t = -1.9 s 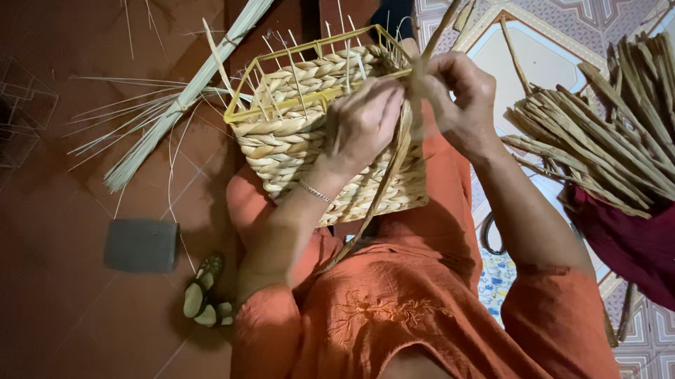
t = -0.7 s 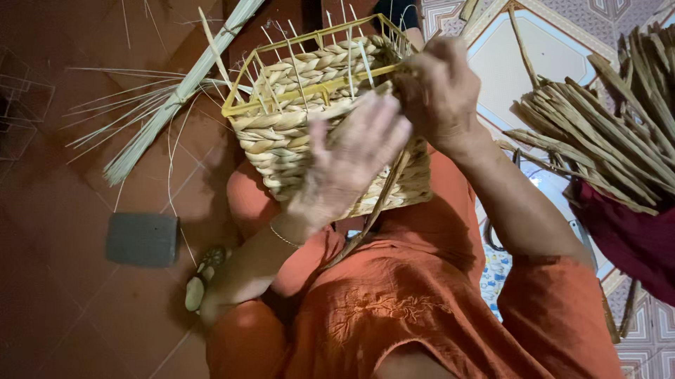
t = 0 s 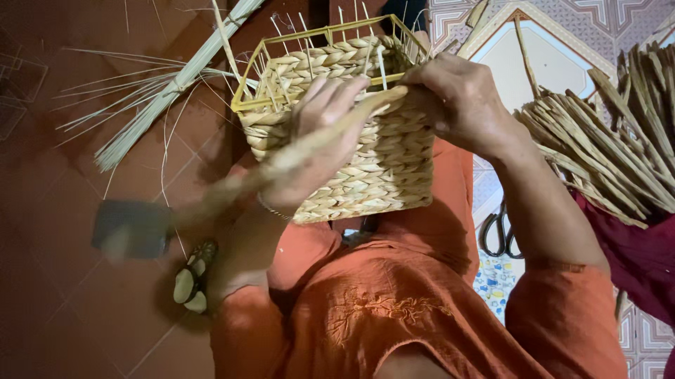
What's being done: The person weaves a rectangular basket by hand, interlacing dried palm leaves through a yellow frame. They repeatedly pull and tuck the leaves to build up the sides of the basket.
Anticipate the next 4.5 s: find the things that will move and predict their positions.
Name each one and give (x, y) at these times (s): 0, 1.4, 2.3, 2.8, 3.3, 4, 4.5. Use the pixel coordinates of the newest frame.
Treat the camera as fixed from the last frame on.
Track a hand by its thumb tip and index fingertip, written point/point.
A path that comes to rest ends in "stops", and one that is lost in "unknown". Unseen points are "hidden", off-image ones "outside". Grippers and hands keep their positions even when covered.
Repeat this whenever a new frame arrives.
woven basket with yellow frame: (337, 118) (337, 120) (338, 120) (338, 122) (334, 120) (349, 110) (361, 107)
long dried palm leaf strip: hidden (363, 171) (349, 113) (330, 133) (337, 157) (350, 147) (347, 158)
short pointed palm leaf strip: (290, 158) (300, 129) (250, 155) (265, 169) (250, 138) (260, 142) hidden
left hand: (379, 107)/(371, 86) (332, 120)/(333, 111) (349, 109)/(354, 101) (370, 101)/(373, 98) (343, 114)/(330, 91) (329, 105)/(329, 104) (321, 119)/(322, 121)
right hand: (410, 98)/(406, 78) (394, 87)/(408, 98) (388, 109)/(382, 91) (395, 96)/(385, 87) (373, 113)/(373, 99) (487, 98)/(489, 94) (568, 133)/(567, 127)

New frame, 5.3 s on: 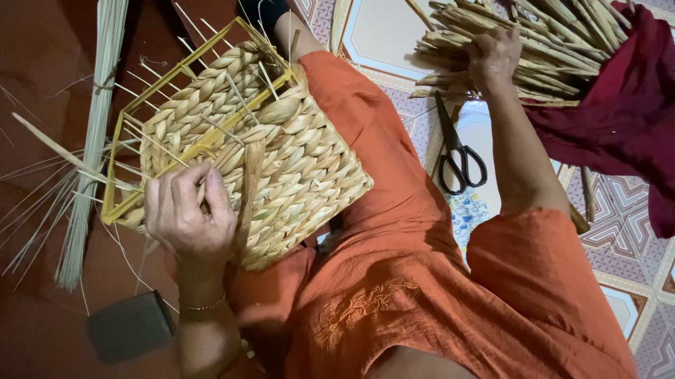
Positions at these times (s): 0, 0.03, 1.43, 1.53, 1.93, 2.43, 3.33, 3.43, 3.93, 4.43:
woven basket with yellow frame: (241, 147) (241, 149) (213, 158) (213, 158) (213, 163) (205, 170) (209, 170) (206, 171) (204, 169) (199, 159)
long dried palm leaf strip: (249, 200) (249, 201) (235, 170) (235, 170) (235, 170) (238, 214) (244, 282) (115, 274) (170, 95) (219, 82)
short pointed palm leaf strip: hidden hidden (173, 202) (173, 202) (173, 202) (162, 235) hidden hidden hidden (176, 214)
wide dried palm leaf strip: hidden hidden (267, 185) (200, 211) (103, 332) (159, 215) (163, 243) (168, 245) (192, 255) (217, 228)
left hand: (210, 166)/(204, 168) (209, 166)/(204, 168) (198, 213)/(226, 188) (96, 265)/(129, 230) outside (236, 135)/(227, 131) (253, 205)/(224, 165) (219, 196)/(196, 168) (228, 154)/(216, 147) unknown
right hand: (472, 45)/(474, 45) (471, 43)/(473, 44) (288, 211)/(287, 188) (282, 189)/(280, 174) (244, 105)/(231, 89) (258, 141)/(250, 141) (230, 130)/(214, 123) (238, 133)/(220, 125) (253, 164)/(210, 135) (253, 170)/(210, 141)

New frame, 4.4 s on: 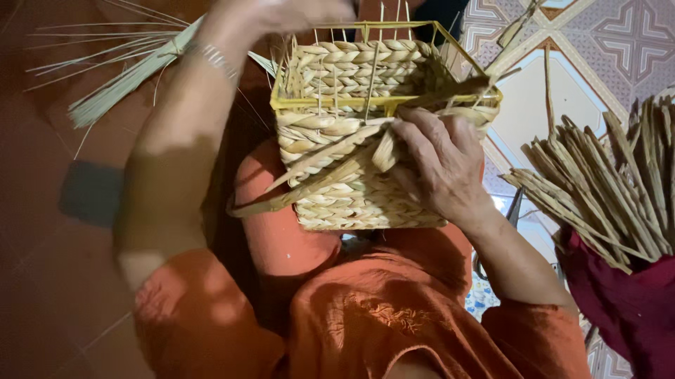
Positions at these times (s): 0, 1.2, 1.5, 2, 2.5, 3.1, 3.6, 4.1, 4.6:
long dried palm leaf strip: (464, 86) hidden hidden hidden hidden hidden (389, 80) (383, 70) (376, 58)
wide dried palm leaf strip: (316, 184) (324, 182) (330, 191) stops
right hand: (391, 159)/(399, 119) (416, 119)/(412, 108) (502, 85)/(514, 56) (466, 110)/(481, 57) (481, 96)/(474, 69) (389, 100)/(388, 87) (422, 101)/(402, 51) (403, 101)/(397, 80) (416, 72)/(397, 69)

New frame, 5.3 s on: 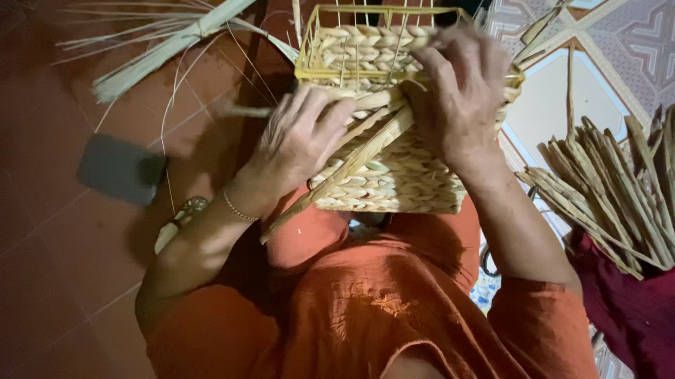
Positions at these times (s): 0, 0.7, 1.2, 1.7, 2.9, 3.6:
long dried palm leaf strip: (306, 105) (294, 95) (289, 88) (273, 80) hidden hidden
wide dried palm leaf strip: (343, 171) (320, 135) (354, 141) (316, 105) (231, 53) (361, 145)
left hand: (348, 114)/(352, 96) (329, 138)/(333, 110) (335, 144)/(335, 141) (347, 100)/(349, 89) (393, 122)/(394, 109) (380, 132)/(378, 110)
right hand: (409, 74)/(421, 58) (413, 108)/(397, 78) (406, 94)/(406, 82) (412, 93)/(408, 83) (414, 89)/(418, 80) (405, 66)/(408, 71)

